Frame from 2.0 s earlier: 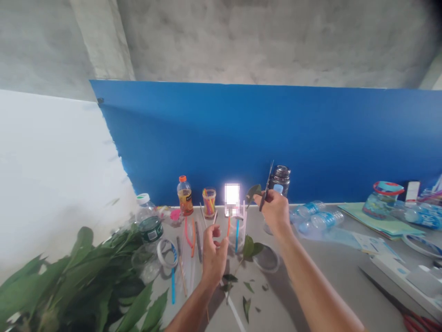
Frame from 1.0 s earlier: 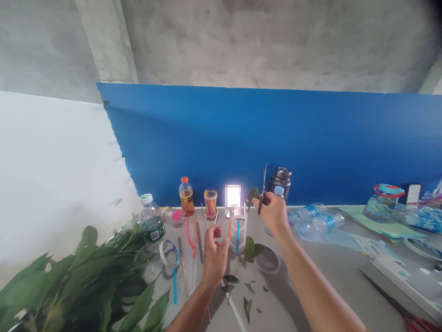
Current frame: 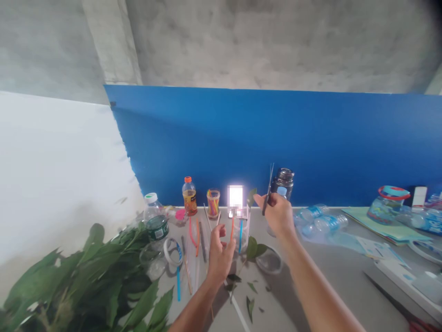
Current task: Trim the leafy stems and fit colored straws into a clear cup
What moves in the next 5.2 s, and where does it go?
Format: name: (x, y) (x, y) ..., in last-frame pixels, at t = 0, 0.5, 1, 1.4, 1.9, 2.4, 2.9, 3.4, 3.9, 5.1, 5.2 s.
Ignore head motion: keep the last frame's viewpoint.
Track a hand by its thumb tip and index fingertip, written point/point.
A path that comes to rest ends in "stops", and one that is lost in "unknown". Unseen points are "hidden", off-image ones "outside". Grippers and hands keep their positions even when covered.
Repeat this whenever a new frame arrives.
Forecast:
small black-handled scissors: (268, 194) (274, 178) (267, 184) (268, 182) (277, 211) (275, 231) (291, 229) (308, 230) (279, 247) (293, 230) (288, 229)
leafy sprig: (253, 252) (253, 252) (253, 252) (253, 252) (253, 252) (253, 252) (256, 249) (261, 241) (268, 239) (266, 267) (271, 263)
left hand: (232, 239)/(224, 226) (231, 238)/(223, 226) (232, 239)/(225, 226) (233, 239)/(225, 226) (232, 239)/(225, 225) (225, 244)/(225, 249) (247, 264)/(247, 266) (255, 255)/(257, 262) (258, 257)/(262, 267) (261, 267)/(262, 275) (260, 270)/(261, 280)
right hand: (256, 197)/(260, 203) (257, 183)/(258, 180) (253, 186)/(254, 188) (255, 183)/(257, 187) (264, 207)/(263, 214) (259, 243)/(264, 224) (281, 230)/(277, 226) (287, 230)/(289, 229) (265, 247)/(271, 255) (273, 239)/(277, 241) (273, 238)/(276, 239)

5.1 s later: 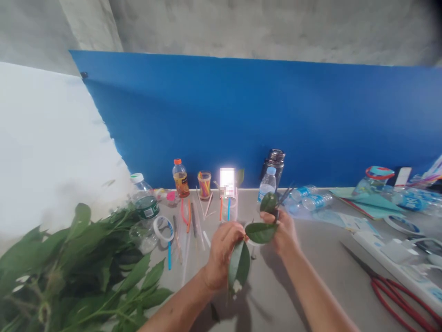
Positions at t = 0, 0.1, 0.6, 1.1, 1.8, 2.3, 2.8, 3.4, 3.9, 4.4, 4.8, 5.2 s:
small black-handled scissors: (279, 206) (274, 204) (272, 215) (247, 229) (240, 233) (240, 233) (239, 234) (238, 234) (238, 233) (252, 226) (268, 212) (259, 217)
leafy sprig: (249, 237) (255, 233) (244, 252) (237, 262) stops
single dark green leaf with stalk: (268, 204) (263, 201) (259, 205) (224, 200) (227, 200) (227, 201) (227, 200) (227, 200) (227, 201) (225, 201) (246, 229) (241, 225)
long white straw: (207, 240) (224, 266) (209, 274) stops
left hand: (245, 237)/(246, 244) (244, 240)/(244, 248) (243, 233)/(245, 237) (230, 208)/(224, 216) (229, 207)/(224, 217) (228, 206)/(225, 215) (228, 206)/(225, 215) (228, 206)/(226, 214) (229, 206)/(226, 214) (225, 204)/(222, 210) (242, 226)/(239, 234) (247, 225)/(245, 224)
right hand: (259, 214)/(263, 216) (259, 213)/(263, 214) (254, 221)/(262, 225) (237, 236)/(237, 236) (232, 242)/(237, 255) (230, 242)/(240, 256) (227, 243)/(239, 255) (227, 242)/(240, 252) (227, 240)/(241, 253) (244, 228)/(249, 242) (253, 218)/(255, 219) (246, 221)/(250, 226)

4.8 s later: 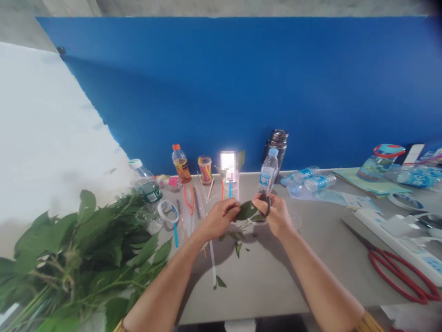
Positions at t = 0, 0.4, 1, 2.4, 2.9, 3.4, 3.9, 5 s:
small black-handled scissors: (268, 195) (258, 199) (244, 214) (241, 217) (246, 212) (261, 202) (264, 199) (255, 204)
single dark green leaf with stalk: (246, 211) (240, 207) (230, 198) (228, 199) (226, 196) (243, 218) (240, 199) (231, 203)
left hand: (242, 208)/(238, 216) (246, 208)/(245, 206) (231, 197)/(225, 206) (231, 198)/(227, 205) (229, 196)/(227, 203) (241, 214)/(242, 228) (237, 201)/(234, 203) (237, 205)/(236, 203)
right hand: (253, 201)/(254, 202) (246, 204)/(250, 208) (245, 221)/(240, 233) (233, 230)/(245, 237) (242, 216)/(239, 227) (245, 209)/(248, 204) (250, 202)/(254, 200) (247, 212)/(246, 212)

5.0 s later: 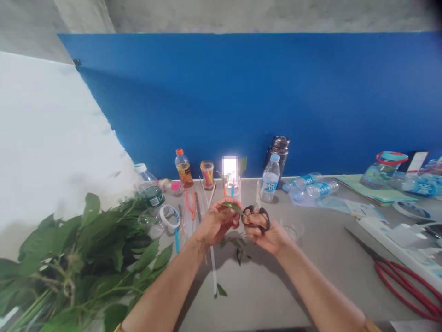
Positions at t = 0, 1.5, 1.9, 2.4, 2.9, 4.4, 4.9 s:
small black-handled scissors: (257, 210) (239, 226) (239, 225) (246, 218) (243, 222) hidden (263, 209)
single dark green leaf with stalk: (233, 208) (226, 193) (226, 194) (224, 196) (224, 192) (233, 201) (229, 201)
left hand: (239, 210)/(238, 208) (226, 195)/(218, 199) (226, 196)/(218, 200) (224, 196)/(219, 200) (227, 197)/(222, 198) (237, 211)/(234, 208) (232, 210)/(231, 208)
right hand: (249, 218)/(248, 218) (228, 234)/(243, 245) (228, 234)/(241, 246) (240, 225)/(242, 239) (237, 228)/(240, 242) unknown

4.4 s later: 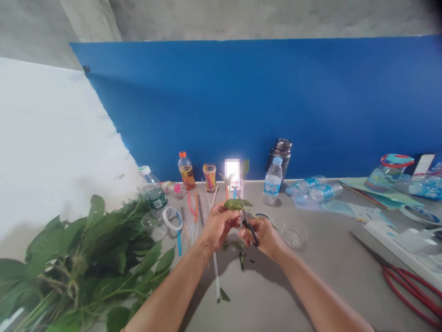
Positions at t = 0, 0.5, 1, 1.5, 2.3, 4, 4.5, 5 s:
small black-handled scissors: hidden (266, 212) (263, 212) (262, 211) (261, 212) (257, 214) (242, 227) hidden
single dark green leaf with stalk: (235, 204) (231, 203) (234, 206) (239, 201) (243, 199) (237, 199) (225, 193) (224, 194)
left hand: (240, 214)/(237, 211) (235, 213)/(234, 210) (237, 214)/(233, 213) (247, 214)/(243, 218) (249, 213)/(243, 219) (242, 206)/(235, 213) (230, 201)/(221, 207) (229, 202)/(223, 209)

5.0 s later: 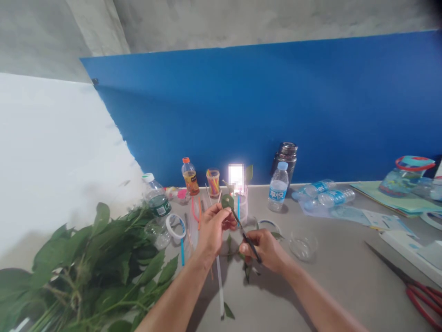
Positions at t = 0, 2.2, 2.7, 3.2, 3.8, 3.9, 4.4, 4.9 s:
small black-handled scissors: hidden (249, 236) (250, 239) (252, 231) (252, 231) (252, 231) (256, 231) (256, 234)
single dark green leaf with stalk: (227, 202) (228, 198) (232, 205) (233, 200) (233, 196) (233, 195) (251, 207) (249, 213)
left hand: (233, 210)/(227, 217) (232, 206)/(231, 211) (234, 212)/(230, 218) (244, 215)/(240, 217) (241, 216)/(236, 218) (239, 216)/(235, 217) (236, 210)/(234, 212) (233, 206)/(231, 207)

